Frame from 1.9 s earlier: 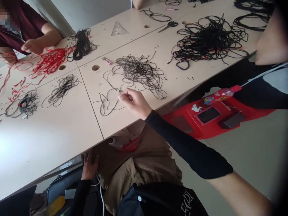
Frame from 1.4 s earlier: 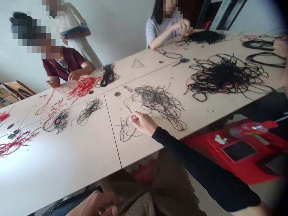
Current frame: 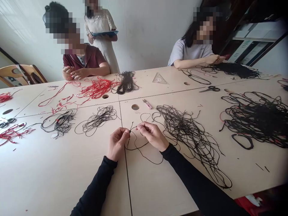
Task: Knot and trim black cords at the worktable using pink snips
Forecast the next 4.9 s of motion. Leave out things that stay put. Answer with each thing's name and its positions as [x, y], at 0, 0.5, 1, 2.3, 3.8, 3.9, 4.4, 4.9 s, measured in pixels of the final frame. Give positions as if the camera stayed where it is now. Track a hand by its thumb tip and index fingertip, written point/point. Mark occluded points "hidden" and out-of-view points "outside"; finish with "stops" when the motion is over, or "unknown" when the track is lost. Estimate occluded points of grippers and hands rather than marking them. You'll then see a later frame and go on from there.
thin looped black cord: [134, 138] [133, 137] [135, 135] [135, 136] [134, 134] [135, 134] [135, 134] [136, 132]
left hand: [129, 130]/[129, 134] [131, 131]/[131, 133] [121, 128]/[124, 132] [129, 130]/[127, 135] [129, 130]/[131, 131] [131, 131]/[131, 132] [131, 130]/[130, 132] [130, 130]/[127, 135]
right hand: [139, 126]/[136, 130] [135, 131]/[136, 135] [138, 129]/[139, 132] [134, 134]/[135, 137] [134, 130]/[133, 133] [134, 130]/[133, 133] [134, 133]/[133, 135] [146, 119]/[145, 120]

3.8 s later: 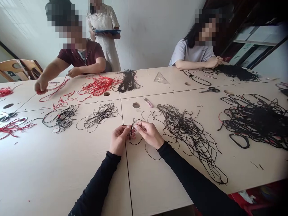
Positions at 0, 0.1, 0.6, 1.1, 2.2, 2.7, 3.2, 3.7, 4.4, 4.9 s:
left hand: [131, 126]/[132, 127] [133, 127]/[132, 128] [133, 126]/[132, 129] [131, 127]/[129, 132] [132, 126]/[132, 131] [132, 127]/[130, 131] [136, 133]/[135, 134] [136, 129]/[135, 131] [132, 128]/[129, 132] [130, 129]/[128, 132]
right hand: [135, 126]/[135, 130] [136, 126]/[134, 130] [136, 129]/[134, 131] [148, 116]/[146, 117] [134, 129]/[133, 131] [134, 131]/[134, 132] [132, 130]/[131, 126] [137, 126]/[137, 127] [134, 126]/[130, 124] [134, 127]/[131, 126]

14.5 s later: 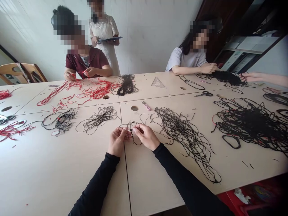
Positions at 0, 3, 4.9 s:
thin looped black cord: [134, 132] [125, 153] hidden
left hand: [129, 127]/[127, 131] [121, 150]/[119, 155] unknown
right hand: [134, 129]/[133, 131] outside unknown

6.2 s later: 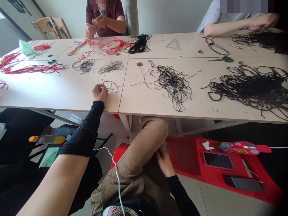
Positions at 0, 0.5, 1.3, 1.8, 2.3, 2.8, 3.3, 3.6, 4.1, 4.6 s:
thin looped black cord: [109, 86] [110, 85] [110, 85] [109, 89] [106, 85] [128, 68] [131, 72] [131, 72] stops
left hand: [105, 86]/[104, 87] [106, 86]/[105, 87] [108, 86]/[106, 87] [107, 86]/[105, 88] [105, 82]/[104, 83] [127, 63]/[127, 67] [130, 66]/[130, 71] [129, 66]/[131, 70] stops
right hand: [155, 150]/[152, 146] [172, 150]/[170, 148] [167, 134]/[171, 136] unknown

